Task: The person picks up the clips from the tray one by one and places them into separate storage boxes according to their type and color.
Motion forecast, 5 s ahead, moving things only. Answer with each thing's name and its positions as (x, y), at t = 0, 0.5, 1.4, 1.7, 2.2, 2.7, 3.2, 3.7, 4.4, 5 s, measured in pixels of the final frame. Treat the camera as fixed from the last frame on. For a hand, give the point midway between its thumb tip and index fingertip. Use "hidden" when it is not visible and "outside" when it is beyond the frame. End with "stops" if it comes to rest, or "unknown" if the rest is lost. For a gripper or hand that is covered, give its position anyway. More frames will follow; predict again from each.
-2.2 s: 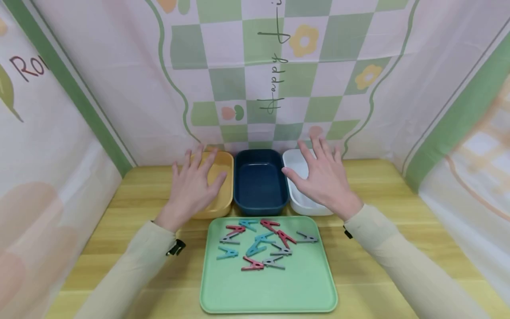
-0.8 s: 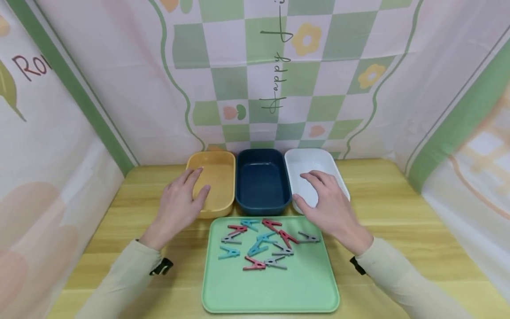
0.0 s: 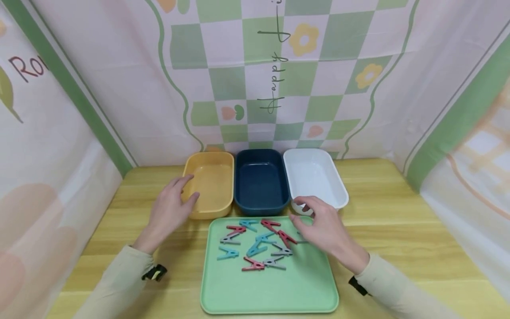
left hand: (206, 183) (197, 189) (190, 203) stops
right hand: (302, 209) (301, 219) (303, 236) (302, 239) (301, 241) (304, 241) (306, 241) (302, 253) stops

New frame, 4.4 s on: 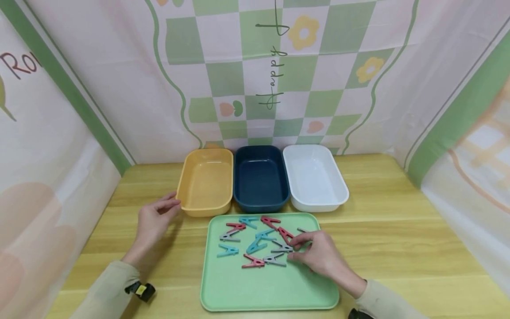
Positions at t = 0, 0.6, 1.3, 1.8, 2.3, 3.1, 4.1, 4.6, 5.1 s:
gray clothespin: (282, 248) (281, 249) (283, 243) (280, 230) (270, 214) (248, 194) (217, 178) (208, 178) (200, 183)
right hand: (298, 251) (299, 252) (301, 247) (298, 232) (290, 218) (267, 197) (235, 180) (225, 180) (218, 183)

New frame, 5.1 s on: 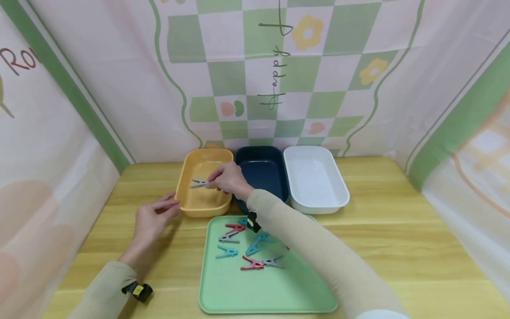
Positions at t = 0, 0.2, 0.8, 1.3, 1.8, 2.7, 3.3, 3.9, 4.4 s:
gray clothespin: (199, 183) (199, 184) (204, 195) stops
right hand: (218, 184) (217, 185) (218, 183) (233, 189) (256, 210) (287, 230) (294, 237) (291, 249) (291, 251)

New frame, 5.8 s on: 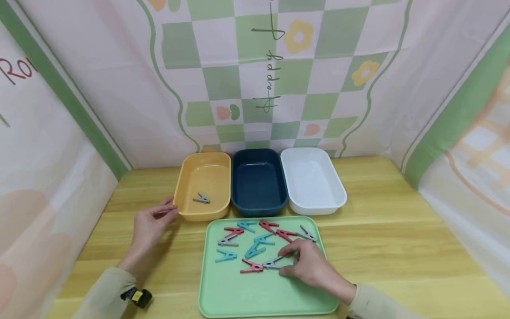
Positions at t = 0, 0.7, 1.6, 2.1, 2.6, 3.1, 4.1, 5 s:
gray clothespin: (272, 264) (272, 260) (269, 239) (265, 224) (260, 209) (246, 200) (218, 186) (207, 182)
right hand: (289, 265) (289, 261) (287, 239) (282, 224) (277, 211) (263, 201) (235, 186) (221, 182)

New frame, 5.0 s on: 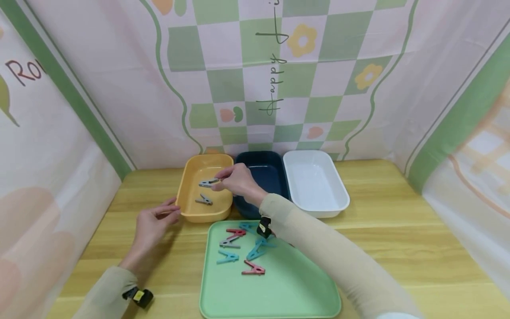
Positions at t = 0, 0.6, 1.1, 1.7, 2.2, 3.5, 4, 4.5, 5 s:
gray clothespin: (210, 183) (204, 183) (203, 183) (212, 195) stops
right hand: (224, 184) (219, 183) (217, 183) (220, 180) (227, 186) (283, 226) (291, 235) (291, 243) (286, 247)

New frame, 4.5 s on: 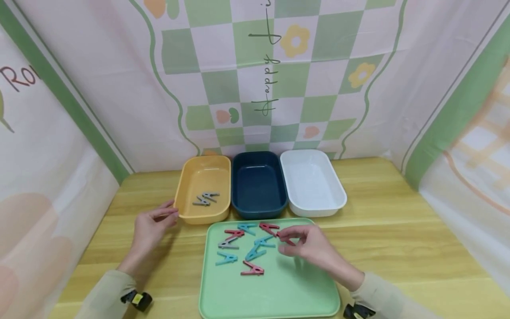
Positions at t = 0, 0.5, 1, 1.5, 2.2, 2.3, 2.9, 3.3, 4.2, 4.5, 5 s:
light blue clothespin: (264, 242) (264, 242) (264, 242) (264, 242) (264, 242) (263, 242) (263, 243) (264, 243) (266, 229) (266, 218) (264, 201)
right hand: (289, 242) (284, 246) (282, 242) (280, 242) (280, 243) (279, 244) (280, 244) (281, 244) (284, 228) (284, 219) (282, 202)

